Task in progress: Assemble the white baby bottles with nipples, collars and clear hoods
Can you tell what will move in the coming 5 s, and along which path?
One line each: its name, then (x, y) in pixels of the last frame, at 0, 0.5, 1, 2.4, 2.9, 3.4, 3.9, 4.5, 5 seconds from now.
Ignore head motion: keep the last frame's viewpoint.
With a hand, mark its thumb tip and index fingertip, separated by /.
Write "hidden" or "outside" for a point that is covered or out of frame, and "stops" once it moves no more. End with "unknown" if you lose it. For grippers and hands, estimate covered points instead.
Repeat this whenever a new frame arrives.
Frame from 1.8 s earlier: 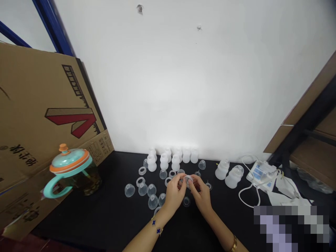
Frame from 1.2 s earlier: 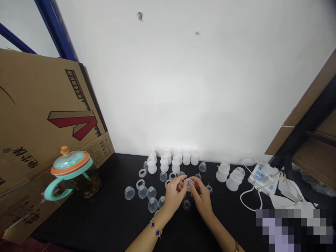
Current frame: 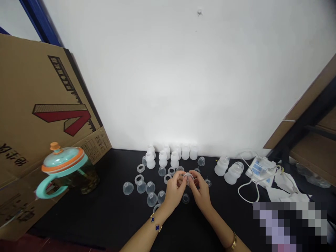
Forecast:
left hand: (187, 177)/(187, 177) (185, 175)/(180, 174) (186, 176)/(184, 173) (187, 175)/(186, 173) stops

